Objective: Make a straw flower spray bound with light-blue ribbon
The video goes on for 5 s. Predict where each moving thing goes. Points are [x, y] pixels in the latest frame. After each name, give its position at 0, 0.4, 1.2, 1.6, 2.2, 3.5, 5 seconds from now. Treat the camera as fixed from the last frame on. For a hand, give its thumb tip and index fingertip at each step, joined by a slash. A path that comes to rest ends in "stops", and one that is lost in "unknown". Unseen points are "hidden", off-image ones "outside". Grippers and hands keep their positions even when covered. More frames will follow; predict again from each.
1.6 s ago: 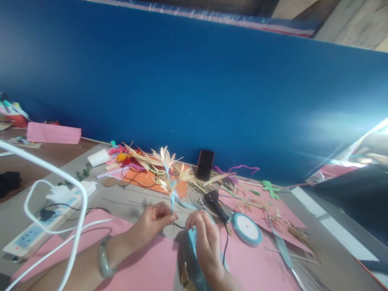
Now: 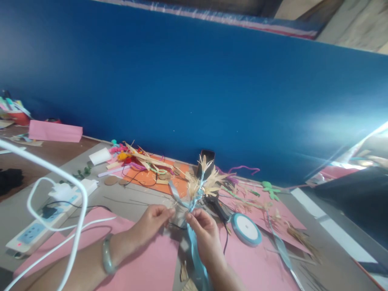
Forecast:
straw flower spray with blue-wrapped stem: [201, 184] [195, 188] [189, 180] [195, 185] [203, 190] [179, 202] [188, 197]
loose length of light-blue ribbon: [195, 249] [194, 250] [192, 244] [192, 247] [192, 245] [207, 220] [189, 261]
left hand: [177, 211]/[168, 224] [185, 229]/[175, 239] unknown
right hand: [187, 213]/[190, 220] [185, 216]/[183, 224] [187, 216]/[182, 214] [187, 217]/[191, 230] [191, 214]/[190, 228] [174, 223]/[175, 230] [178, 221]/[178, 228]

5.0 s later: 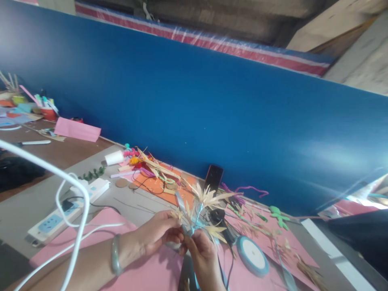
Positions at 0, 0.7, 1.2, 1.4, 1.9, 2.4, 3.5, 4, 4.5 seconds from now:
straw flower spray with blue-wrapped stem: [198, 212] [203, 226] [205, 216] [205, 214] [205, 213] [198, 206] [195, 208] stops
loose length of light-blue ribbon: [195, 279] [206, 250] [212, 234] [212, 233] [202, 276] [201, 279] [200, 276] [203, 251] [203, 252]
left hand: [184, 223]/[183, 230] [175, 206]/[182, 220] [179, 208]/[180, 217] [187, 233]/[185, 231] [192, 245]/[187, 248] [190, 234]/[182, 235] [192, 235]/[187, 241] [193, 238]/[183, 243] [191, 238]/[182, 240]
right hand: [186, 235]/[185, 242] [185, 236]/[179, 242] [189, 231]/[185, 235] [190, 231]/[188, 236] [188, 236]/[186, 240] [190, 235]/[190, 233] [192, 232]/[189, 242] [190, 235]/[191, 244] [192, 236]/[190, 238]

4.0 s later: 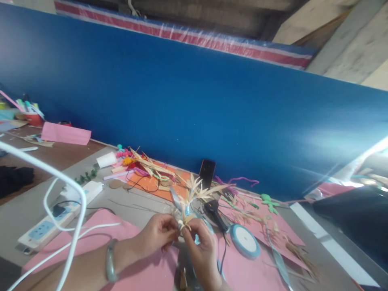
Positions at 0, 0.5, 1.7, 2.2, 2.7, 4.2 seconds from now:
straw flower spray with blue-wrapped stem: [189, 202] [189, 203] [186, 202] [185, 204] [185, 203] [176, 192]
loose length of light-blue ribbon: [196, 241] [197, 241] [194, 264] [194, 264] [194, 265] [202, 242]
left hand: [185, 230]/[177, 235] [184, 230]/[177, 233] [183, 229]/[178, 235] [183, 232]/[176, 239] [186, 230]/[178, 236] [178, 218]/[171, 223]
right hand: [183, 227]/[185, 235] [186, 228]/[184, 230] [184, 229]/[182, 235] [184, 228]/[185, 233] [185, 229]/[184, 232] [191, 226]/[189, 227]

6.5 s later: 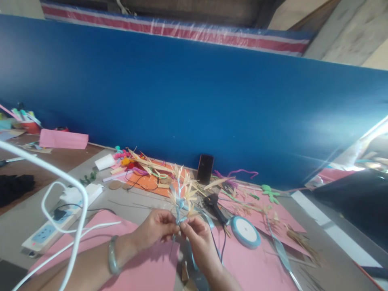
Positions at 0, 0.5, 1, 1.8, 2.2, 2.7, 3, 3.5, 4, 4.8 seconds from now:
straw flower spray with blue-wrapped stem: [181, 194] [182, 195] [182, 195] [185, 194] [187, 194] [188, 194] [187, 193] [188, 191] [182, 186] [180, 184]
loose length of light-blue ribbon: [194, 259] [194, 260] [205, 218] [207, 219] [207, 219] [196, 254] [196, 255] outside [209, 273] [198, 260]
left hand: [182, 226]/[175, 232] [181, 228]/[173, 232] [181, 228]/[173, 232] [182, 230]/[179, 230] [181, 226]/[178, 230] [180, 226]/[177, 230] [180, 224]/[177, 229] [179, 224]/[173, 230] [175, 217]/[170, 221] [174, 213]/[169, 216]
right hand: [182, 222]/[183, 228] [181, 223]/[182, 228] [181, 222]/[183, 227] [181, 220]/[184, 232] [182, 219]/[186, 232] [185, 219]/[187, 227] [186, 218]/[188, 228] [185, 220]/[186, 225] [207, 234]/[203, 225] [213, 216]/[212, 205]

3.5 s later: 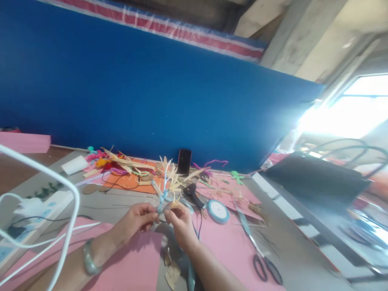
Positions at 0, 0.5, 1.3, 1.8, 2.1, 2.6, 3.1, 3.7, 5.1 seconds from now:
straw flower spray with blue-wrapped stem: [167, 184] [162, 180] [160, 177] [156, 176] stops
black hot glue gun: [193, 196] [193, 196] [189, 193] [223, 192] [200, 215] [180, 210] [178, 208] [179, 209] [179, 211]
loose length of light-blue ribbon: [190, 271] [188, 251] [177, 243] stops
left hand: [161, 214]/[155, 221] [156, 209]/[152, 214] [155, 205]/[151, 209] stops
right hand: [166, 210]/[167, 214] [186, 218]/[182, 212] [192, 203]/[192, 194] [215, 204]/[215, 199] [193, 225]/[196, 238] [175, 220]/[182, 231] [173, 219]/[184, 236] [174, 218]/[182, 232] [174, 221]/[186, 237]

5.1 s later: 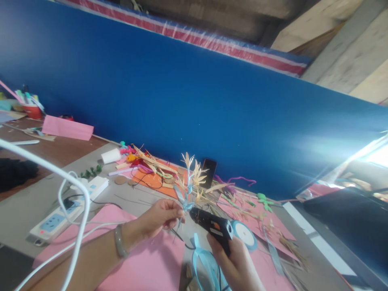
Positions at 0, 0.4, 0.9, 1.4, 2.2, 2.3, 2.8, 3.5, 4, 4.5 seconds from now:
black hot glue gun: [213, 226] [212, 224] [216, 223] [217, 247] [210, 232] [210, 232] [213, 233] [213, 230] [213, 229] [212, 260]
right hand: [208, 235]/[218, 256] [208, 232]/[218, 251] [210, 233]/[213, 248] [216, 252]/[212, 246] [208, 239]/[206, 244] [208, 239]/[205, 242] [208, 240]/[206, 244] [208, 239]/[207, 247] [207, 238]/[206, 244] [216, 267]/[215, 243]

